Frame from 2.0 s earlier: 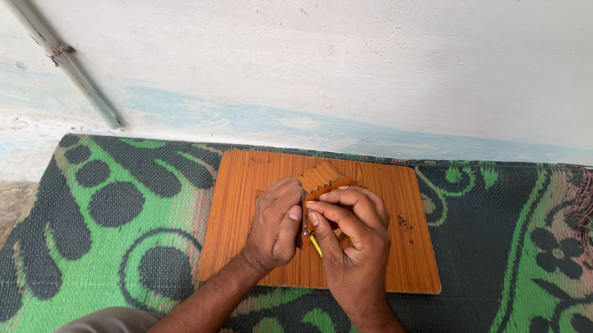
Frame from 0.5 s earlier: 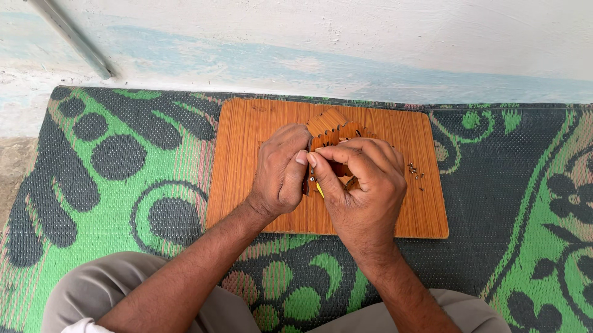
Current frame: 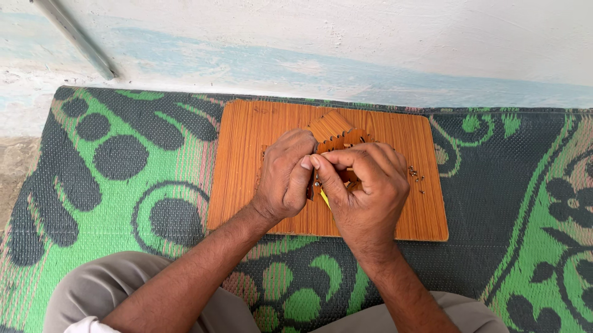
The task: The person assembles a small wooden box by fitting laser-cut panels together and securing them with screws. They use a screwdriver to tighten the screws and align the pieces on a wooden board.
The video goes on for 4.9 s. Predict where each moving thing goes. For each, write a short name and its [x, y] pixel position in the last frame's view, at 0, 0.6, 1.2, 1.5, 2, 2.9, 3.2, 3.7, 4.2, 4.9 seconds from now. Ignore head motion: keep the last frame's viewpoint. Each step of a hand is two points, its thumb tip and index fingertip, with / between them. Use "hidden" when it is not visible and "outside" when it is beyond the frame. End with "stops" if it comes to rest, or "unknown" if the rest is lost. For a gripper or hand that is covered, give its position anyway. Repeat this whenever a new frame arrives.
carved wooden panel assembly: [322, 159] [325, 158] [327, 157] [325, 157] [321, 154] [302, 121] [298, 121] [295, 126] [314, 142] [327, 153]
green and yellow screwdriver: [326, 201] [326, 201] [326, 201] [326, 201] [326, 201] [317, 193] [333, 206] [390, 218] [400, 159] [426, 152]
small metal screw: [311, 157] [315, 160] [318, 161] [315, 161] [315, 157] [271, 121] [269, 120] [269, 126] [294, 141] [309, 151]
left hand: [309, 156]/[302, 164] [310, 159]/[302, 165] [312, 157]/[306, 165] [309, 155]/[304, 164] [301, 150]/[295, 163] [257, 117]/[255, 140] [255, 119]/[254, 138] [257, 125]/[254, 143] [281, 139]/[274, 154] [297, 148]/[289, 159]
right hand: [312, 160]/[329, 163] [316, 163]/[328, 161] [320, 165]/[331, 161] [313, 170]/[326, 161] [323, 167]/[334, 154] [326, 214]/[322, 204] [331, 206]/[321, 198] [378, 205]/[364, 187] [384, 159]/[365, 152] [402, 155]/[388, 148]

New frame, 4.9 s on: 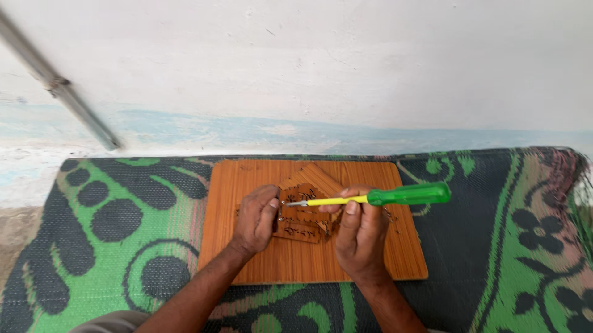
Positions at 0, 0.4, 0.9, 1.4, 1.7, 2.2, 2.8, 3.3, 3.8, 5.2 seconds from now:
green and yellow screwdriver: [366, 198] [364, 198] [365, 196] [366, 207] [371, 228] [370, 208] [372, 202] [365, 211] [370, 213] [369, 236]
right hand: [351, 201]/[341, 196] [347, 200]/[338, 194] [349, 200]/[340, 193] [310, 211]/[307, 203] [305, 219]/[302, 206] [304, 211]/[305, 206] [305, 207]/[304, 202] [305, 217]/[300, 206] [298, 211]/[307, 221] [299, 223]/[294, 211]

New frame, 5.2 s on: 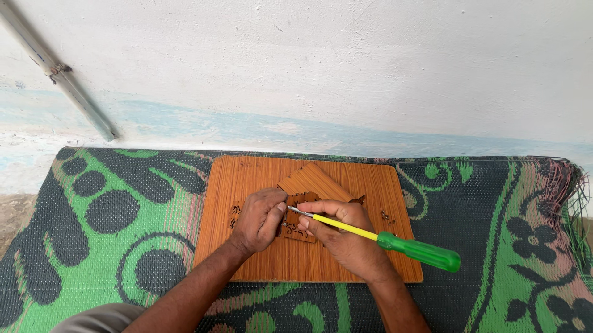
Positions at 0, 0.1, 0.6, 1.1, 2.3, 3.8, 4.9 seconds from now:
green and yellow screwdriver: [373, 236] [375, 233] [370, 217] [379, 216] [374, 227] [379, 228] [370, 237]
right hand: [304, 220]/[298, 208] [305, 220]/[299, 209] [299, 212]/[299, 205] [302, 206]/[314, 224] [301, 221]/[297, 209] [299, 209]/[299, 219] [297, 216]/[293, 203]

